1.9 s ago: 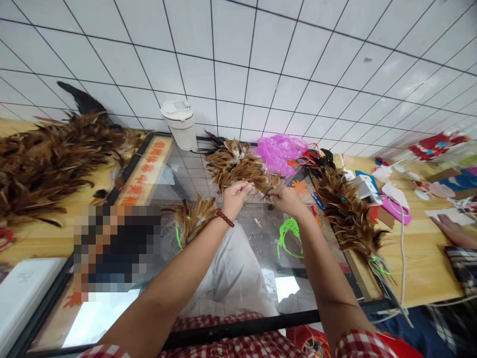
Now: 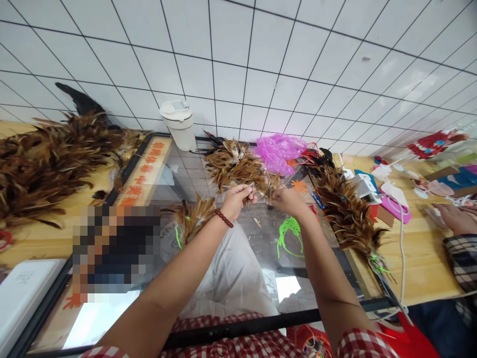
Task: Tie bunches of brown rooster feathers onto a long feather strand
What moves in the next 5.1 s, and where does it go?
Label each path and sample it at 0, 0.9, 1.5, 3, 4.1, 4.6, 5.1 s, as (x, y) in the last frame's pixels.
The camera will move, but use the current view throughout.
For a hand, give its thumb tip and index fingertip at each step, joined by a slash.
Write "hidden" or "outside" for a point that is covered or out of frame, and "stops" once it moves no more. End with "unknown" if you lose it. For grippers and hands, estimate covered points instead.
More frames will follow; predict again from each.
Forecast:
right hand: (273, 203)/(275, 204) (258, 223)/(256, 225) (252, 230)/(254, 235) (252, 188)/(254, 196) (261, 186)/(256, 184) (255, 193)/(248, 183) (258, 188)/(259, 194)

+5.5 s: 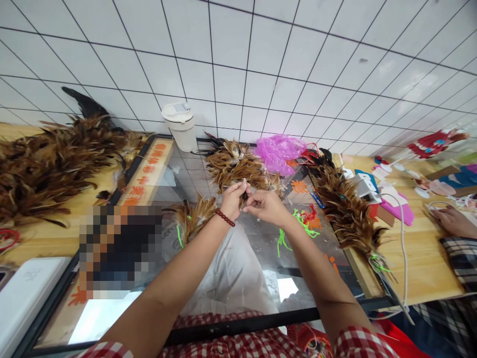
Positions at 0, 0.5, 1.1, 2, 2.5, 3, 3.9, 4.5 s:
small bunch of brown feathers: (245, 195) (247, 194) (246, 193) (249, 194) (251, 194) (250, 194) (252, 195) (255, 198)
left hand: (248, 182)/(248, 185) (252, 184)/(251, 184) (250, 183)/(250, 188) (254, 186)/(253, 188) (259, 190)/(256, 193) (256, 187)/(255, 193) (259, 190)/(255, 195) (262, 193)/(260, 201)
right hand: (244, 208)/(246, 207) (250, 192)/(256, 190) (261, 204)/(259, 200) (253, 190)/(253, 196) (255, 190)/(252, 184) (258, 190)/(250, 181) (257, 188)/(251, 186) (259, 186)/(257, 190)

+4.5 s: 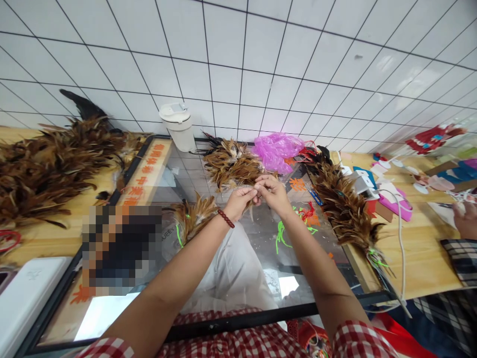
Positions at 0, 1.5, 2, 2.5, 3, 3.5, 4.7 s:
small bunch of brown feathers: (253, 196) (242, 191) (248, 192) (247, 194) (248, 193) (246, 192) (240, 191)
left hand: (260, 191)/(258, 199) (245, 179)/(245, 185) (253, 185)/(252, 185) (253, 186)/(252, 188) (256, 186)/(253, 192) (254, 185)/(251, 191) (246, 181)/(246, 188)
right hand: (256, 184)/(255, 189) (255, 186)/(257, 191) (250, 187)/(260, 183) (247, 191)/(258, 187) (268, 177)/(266, 182) (265, 179)/(267, 185) (259, 189)/(255, 189)

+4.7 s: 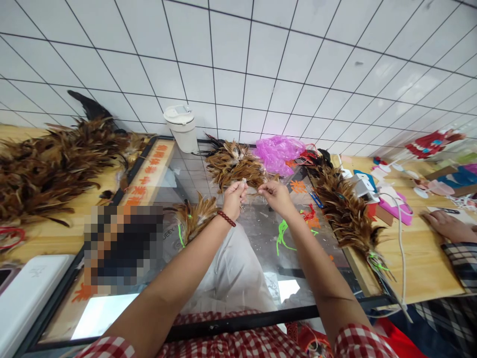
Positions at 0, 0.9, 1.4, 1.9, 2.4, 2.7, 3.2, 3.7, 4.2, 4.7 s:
small bunch of brown feathers: (242, 192) (244, 193) (244, 192) (245, 192) (249, 193) (251, 195) (250, 193) (248, 193) (246, 192) (251, 193)
left hand: (248, 182)/(247, 189) (247, 181)/(246, 187) (248, 182)/(247, 189) (248, 181)/(246, 188) (253, 185)/(252, 191) (259, 189)/(257, 196) (256, 187)/(255, 194) (256, 189)/(255, 195) (252, 185)/(250, 191) (254, 185)/(253, 191)
right hand: (260, 190)/(257, 191) (249, 193)/(252, 196) (271, 177)/(268, 179) (255, 188)/(256, 184) (258, 192)/(260, 195) (258, 187)/(257, 191) (257, 188)/(250, 183) (267, 188)/(263, 189) (263, 189)/(264, 191) (252, 190)/(260, 185)

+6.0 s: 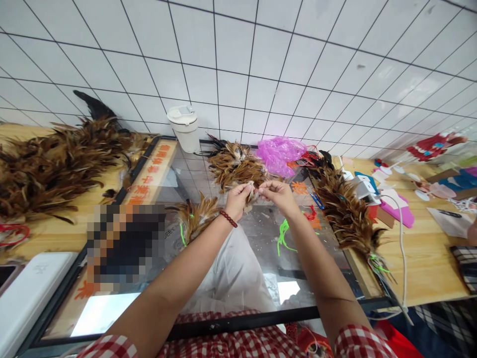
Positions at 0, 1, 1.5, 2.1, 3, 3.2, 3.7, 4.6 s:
loose brown feather with pale base: hidden hidden hidden hidden hidden (272, 197) (262, 205) (263, 204)
left hand: (255, 185)/(254, 189) (256, 186)/(255, 193) (262, 191)/(260, 197) (261, 190)/(259, 198) (256, 186)/(255, 192) (254, 184)/(253, 191) (247, 180)/(247, 187) (249, 181)/(249, 188)
right hand: (259, 189)/(261, 190) (259, 194)/(259, 200) (264, 187)/(261, 188) (267, 182)/(265, 186) (277, 193)/(276, 195) (274, 187)/(271, 187) (266, 194)/(265, 195) (260, 193)/(259, 192)

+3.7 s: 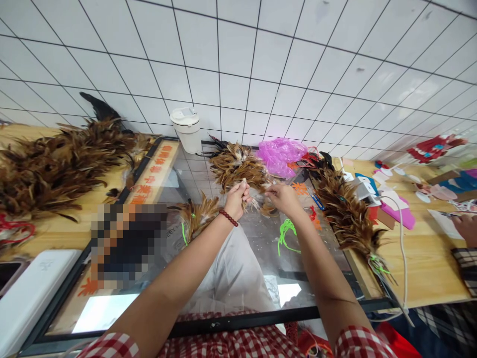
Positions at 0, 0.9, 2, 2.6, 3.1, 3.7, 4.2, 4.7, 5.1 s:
left hand: (248, 180)/(248, 188) (250, 182)/(250, 188) (252, 183)/(252, 190) (248, 181)/(249, 189) (256, 185)/(256, 189) (245, 178)/(244, 188) (243, 178)/(244, 187) (252, 183)/(252, 187) (257, 186)/(257, 187)
right hand: (267, 194)/(266, 195) (261, 193)/(260, 193) (259, 190)/(257, 192) (264, 193)/(262, 195) (254, 192)/(258, 198) (261, 200)/(259, 201) (258, 208)/(260, 210) (251, 192)/(259, 199) (252, 192)/(260, 199)

